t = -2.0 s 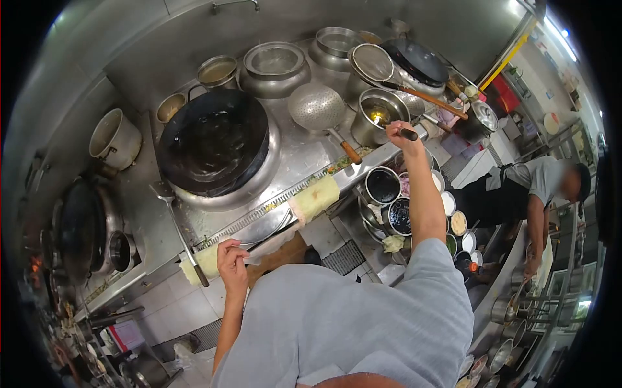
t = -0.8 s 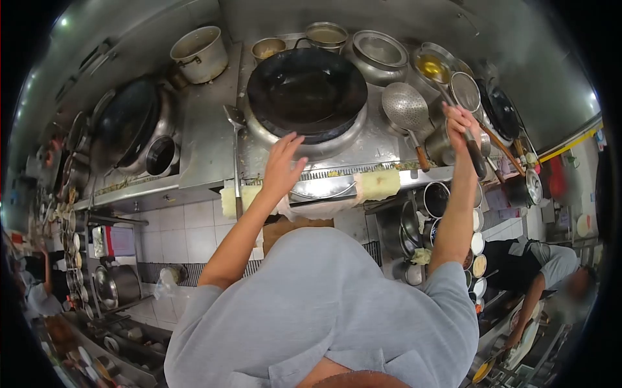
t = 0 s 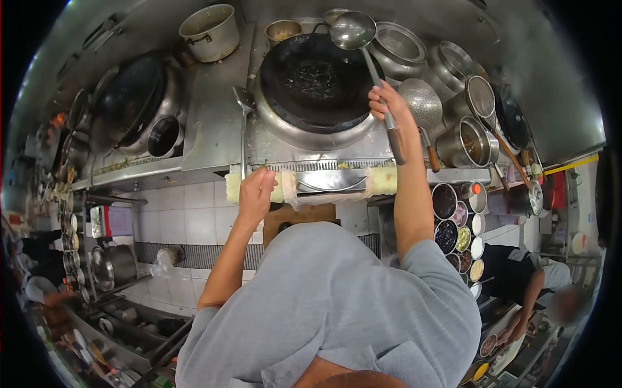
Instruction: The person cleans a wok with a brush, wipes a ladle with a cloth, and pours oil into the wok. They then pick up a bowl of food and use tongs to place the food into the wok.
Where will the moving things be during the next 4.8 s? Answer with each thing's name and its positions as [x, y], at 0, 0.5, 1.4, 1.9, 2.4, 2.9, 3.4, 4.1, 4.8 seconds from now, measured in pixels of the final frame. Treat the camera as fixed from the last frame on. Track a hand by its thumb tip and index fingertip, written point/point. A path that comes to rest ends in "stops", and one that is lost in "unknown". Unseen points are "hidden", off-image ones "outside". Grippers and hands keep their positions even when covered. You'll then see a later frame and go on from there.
steel ladle with wooden handle: [373, 78] [467, 135] [484, 162] [492, 127] [368, 112] [369, 109] [380, 114] [415, 129] [383, 167]
left hand: [275, 176]/[270, 184] [281, 171]/[283, 173] [316, 181]/[318, 178] [316, 173]/[319, 172] [262, 202]/[261, 202] [277, 214]/[278, 211] [291, 210]/[293, 207] [304, 214]/[306, 211] [329, 218]/[334, 215]
right hand: [372, 91]/[370, 83] [466, 140]/[465, 142] [492, 164]/[493, 168] [499, 127]/[491, 124] [373, 112]/[370, 115] [362, 118]/[372, 100] [376, 128]/[385, 111] [411, 138]/[421, 125] [363, 195]/[379, 183]

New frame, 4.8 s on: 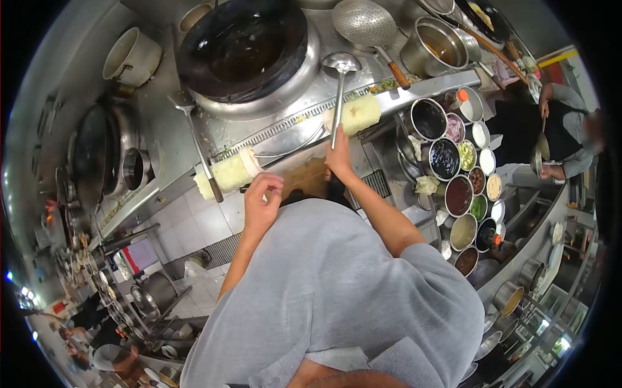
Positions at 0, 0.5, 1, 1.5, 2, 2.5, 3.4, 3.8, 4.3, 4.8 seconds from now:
steel ladle with wooden handle: [338, 105] [332, 116] stops
steel bowl of floured food: hidden [454, 341] [454, 341] [454, 341] [454, 341] [448, 340] [445, 341] [445, 340] [445, 345] [429, 350]
left hand: [276, 190]/[279, 186] [312, 212]/[317, 211] [402, 319]/[403, 316] [398, 364]/[399, 361] [449, 337]/[447, 333] [448, 336]/[446, 334] [449, 333]/[442, 332] [453, 330]/[449, 327] [463, 339]/[460, 334] [445, 337]/[441, 333]
right hand: [328, 143]/[341, 124] [339, 188]/[350, 172] [381, 347]/[389, 352] [402, 362]/[407, 367] stops

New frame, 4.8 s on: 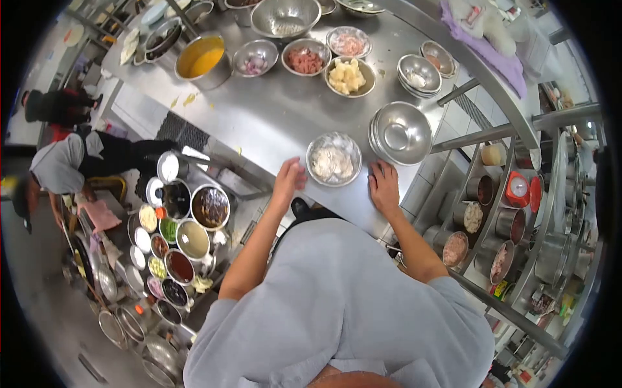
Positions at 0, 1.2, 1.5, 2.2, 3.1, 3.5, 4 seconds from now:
steel bowl of floured food: [333, 160] [249, 276] [207, 366] [272, 368] outside outside [293, 370]
left hand: [295, 164]/[299, 160] [244, 295]/[248, 297] [217, 372]/[223, 373] [284, 377]/[276, 372] outside outside [304, 380]/[298, 374]
right hand: [373, 179]/[375, 165] [376, 187]/[376, 174] [350, 213]/[347, 198] [302, 384]/[277, 386] [310, 338]/[302, 336] [297, 368]/[290, 368] [341, 239]/[341, 225]

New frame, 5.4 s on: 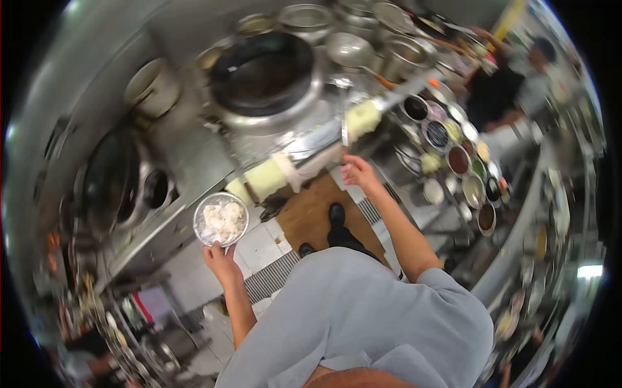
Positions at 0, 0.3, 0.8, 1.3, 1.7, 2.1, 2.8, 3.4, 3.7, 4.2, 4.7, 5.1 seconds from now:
steel bowl of floured food: [221, 219] [217, 247] [231, 225] [232, 194] [222, 208] [216, 205] [260, 142] [278, 122] [287, 115] [268, 155] [235, 213] [209, 270]
stacked mesh strainers with wooden handle: [394, 17] [394, 17] [394, 17] [394, 17] [394, 17] [394, 17] [394, 17] [397, 16] [397, 20] [397, 18] [407, 2] [283, 3]
left hand: [215, 244]/[214, 243] [219, 270]/[218, 269] [235, 248]/[229, 245] [229, 218]/[226, 212] [221, 232]/[221, 227] [213, 225]/[210, 222] [263, 159]/[255, 160] [281, 139]/[273, 139] [289, 133]/[284, 133] [276, 176]/[270, 176] [245, 236]/[244, 235] [220, 288]/[218, 286]
right hand: [349, 168]/[345, 158] [290, 106]/[286, 109] [282, 93]/[276, 98] [290, 120]/[285, 122] [329, 209]/[326, 207] [363, 150]/[358, 140] [466, 48]/[470, 47] [444, 50]/[441, 51] [440, 39]/[439, 41] [428, 42]/[424, 43] [415, 28]/[414, 28] [342, 60]/[338, 59]

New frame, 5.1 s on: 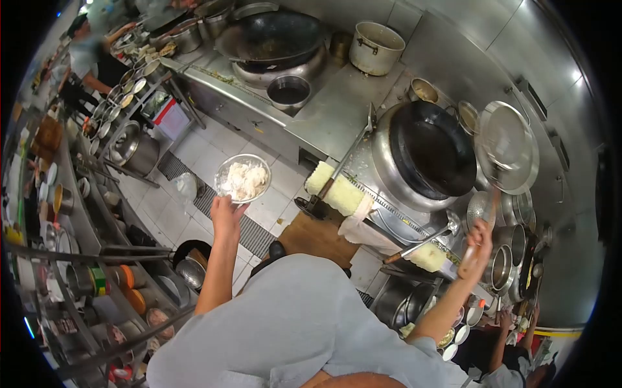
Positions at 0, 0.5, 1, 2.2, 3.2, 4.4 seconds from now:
steel bowl of floured food: [243, 178] [181, 199] [172, 179] [144, 134] [149, 108] [142, 106]
stacked mesh strainers with wooden handle: [506, 145] [336, 86] [342, 68] [330, 66] stops
large black wok: [272, 38] [272, 38] [272, 38] [272, 38] [268, 17] [260, 20]
left hand: [229, 197]/[230, 193] [173, 219]/[173, 215] [164, 197]/[164, 192] [134, 146]/[135, 143] [140, 119]/[140, 117] [132, 117]/[133, 115]
right hand: [481, 227]/[481, 222] [329, 144]/[330, 143] [321, 117]/[325, 115] [234, 69]/[233, 60] [239, 13]/[241, 10] [234, 28]/[237, 25]

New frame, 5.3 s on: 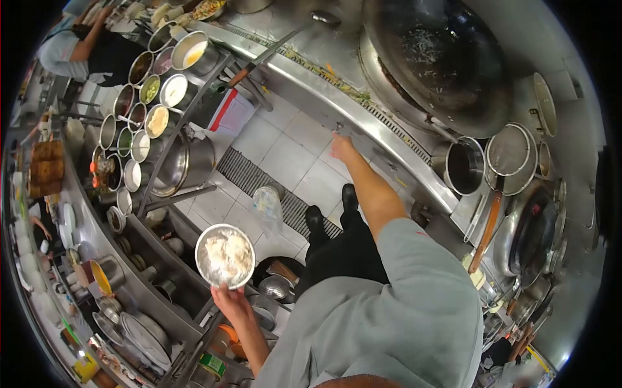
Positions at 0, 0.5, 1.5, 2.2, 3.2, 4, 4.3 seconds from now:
steel bowl of floured food: [224, 257] [241, 230] [258, 211] [259, 226] [257, 220] [272, 224] [325, 235]
left hand: [223, 283]/[216, 274] [237, 253]/[230, 245] [249, 234]/[245, 227] [252, 242]/[248, 241] [251, 236]/[246, 234] [258, 254]/[250, 234] [306, 270]/[298, 247]
right hand: [332, 131]/[331, 137] [328, 127]/[330, 129] [403, 188]/[393, 185] [318, 125]/[320, 123] [307, 138]/[299, 132] [480, 252]/[486, 250] [478, 249]/[488, 244]

